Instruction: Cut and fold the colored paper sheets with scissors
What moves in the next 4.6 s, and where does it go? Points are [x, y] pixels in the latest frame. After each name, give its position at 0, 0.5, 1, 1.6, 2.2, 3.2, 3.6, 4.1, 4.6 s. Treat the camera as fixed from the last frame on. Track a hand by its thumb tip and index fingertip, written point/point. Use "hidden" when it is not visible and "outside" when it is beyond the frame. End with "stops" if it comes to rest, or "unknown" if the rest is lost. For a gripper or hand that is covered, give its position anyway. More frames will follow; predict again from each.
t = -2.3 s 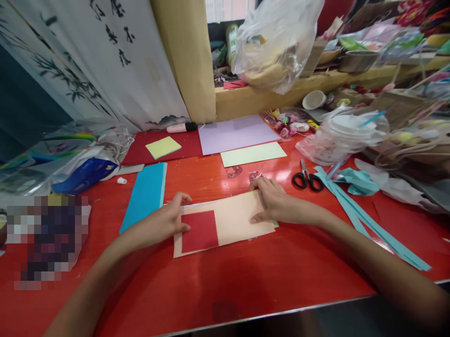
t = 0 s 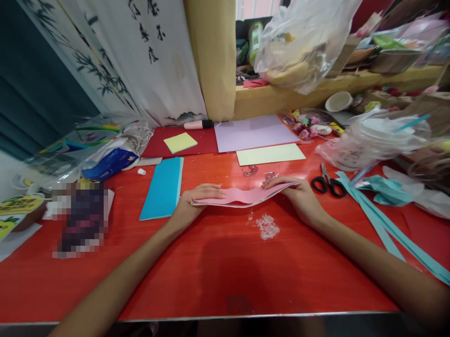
small red paper square: [217, 192] [215, 191] [217, 187] [219, 186] [217, 190] hidden hidden hidden [249, 186]
peach-topped stack of colored paper: [242, 198] [237, 187] [237, 182] [240, 174] [239, 183] [245, 178] [239, 190] [237, 182] [224, 167]
black-handled scissors: [327, 181] [327, 181] [327, 181] [327, 181] [327, 181] [327, 181] [327, 181] [319, 180] [295, 183]
left hand: [216, 200]/[225, 198] [214, 191]/[215, 185] [209, 186]/[201, 173] [209, 185]/[206, 176] [212, 189]/[204, 186] [206, 181]/[200, 170] [217, 197]/[215, 182] [218, 196]/[216, 184] [205, 185]/[200, 169]
right hand: [274, 187]/[268, 188] [271, 184]/[266, 180] [273, 181]/[264, 174] [279, 176]/[271, 164] [273, 182]/[272, 174] [281, 175]/[282, 182] [274, 182]/[276, 189] [308, 175]/[317, 179] [300, 187]/[297, 183]

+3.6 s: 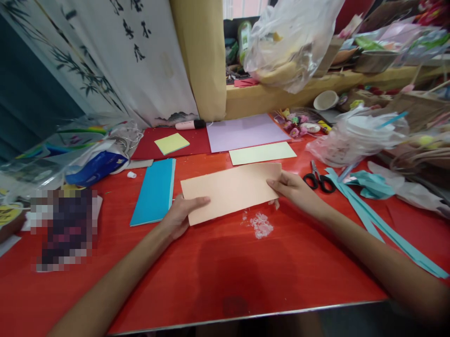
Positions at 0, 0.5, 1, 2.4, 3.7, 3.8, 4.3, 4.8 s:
peach-topped stack of colored paper: [233, 190] [230, 182] [217, 167] stops
black-handled scissors: [317, 177] [310, 178] [287, 181] [279, 181] stops
left hand: [211, 198]/[208, 183] [211, 197]/[209, 185] [198, 186]/[192, 171] [196, 186]/[193, 178] [200, 187]/[194, 175] [200, 187]/[194, 174] [199, 186]/[192, 170] [198, 186]/[192, 170]
right hand: [266, 181]/[269, 187] [299, 172]/[308, 177] [292, 185]/[289, 181] [282, 187]/[265, 185] [273, 184]/[272, 191] [272, 185]/[272, 191] [269, 188]/[272, 191] [268, 189]/[273, 191]

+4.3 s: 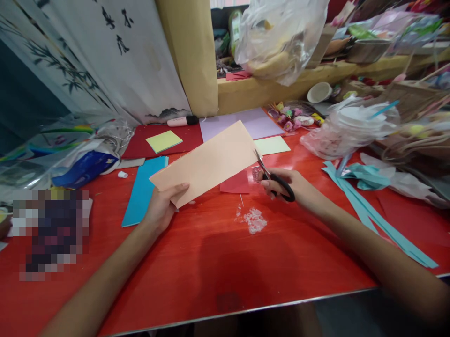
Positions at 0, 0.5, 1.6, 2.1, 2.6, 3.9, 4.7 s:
right hand: [260, 183]/[263, 187] [259, 184]/[265, 186] [258, 186]/[262, 186] [260, 188]/[262, 186] [262, 187]/[262, 187] [259, 184]/[254, 192] [259, 183]/[252, 184]

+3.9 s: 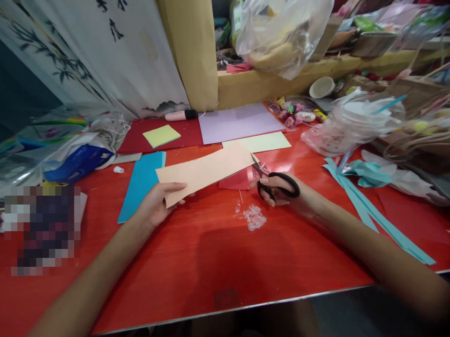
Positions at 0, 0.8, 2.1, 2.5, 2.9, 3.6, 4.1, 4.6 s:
right hand: [260, 180]/[254, 189] [259, 179]/[252, 180] [258, 184]/[266, 192] [254, 182]/[263, 193] [260, 185]/[266, 193] [257, 181]/[266, 194] [255, 183]/[257, 188] [261, 185]/[267, 192]

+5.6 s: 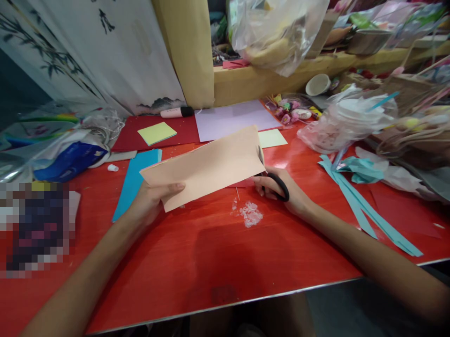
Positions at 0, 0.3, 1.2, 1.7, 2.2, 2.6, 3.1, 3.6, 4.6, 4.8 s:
left hand: [186, 184]/[181, 165] [185, 184]/[179, 163] [185, 185]/[182, 166] [187, 185]/[185, 170] [188, 185]/[186, 165] [188, 185]/[186, 168] [187, 186]/[186, 169] [188, 188]/[185, 165] [189, 187]/[188, 171] [182, 180]/[176, 159]
right hand: [252, 178]/[259, 186] [255, 180]/[259, 186] [257, 181]/[262, 187] [258, 181]/[260, 185] [257, 181]/[255, 154] [256, 181]/[254, 156] [254, 184]/[254, 156] [254, 193]/[248, 168] [256, 183]/[264, 187] [251, 184]/[254, 178]

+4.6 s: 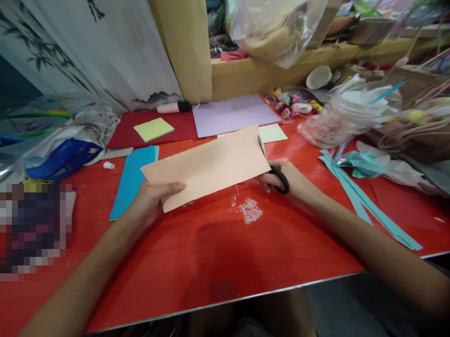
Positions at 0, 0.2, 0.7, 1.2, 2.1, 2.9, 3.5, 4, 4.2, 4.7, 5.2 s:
peach-topped stack of colored paper: [209, 167] [198, 160] [197, 156] [197, 155] [206, 166] [210, 169] stops
left hand: [186, 184]/[185, 167] [179, 176]/[172, 155] [175, 173]/[169, 152] [176, 172]/[168, 149] [185, 179]/[182, 160] [193, 184]/[190, 174] [190, 184]/[188, 166] [190, 184]/[187, 167] [190, 184]/[186, 166] [193, 187]/[190, 178] [190, 187]/[188, 166]
right hand: [256, 178]/[264, 183] [250, 180]/[253, 174] [257, 168]/[260, 176] [257, 173]/[274, 188] [259, 169]/[263, 184] [256, 171]/[255, 149] [254, 167]/[259, 172] [254, 165]/[260, 171] [255, 165]/[264, 174] [259, 164]/[256, 171] [263, 170]/[250, 156]

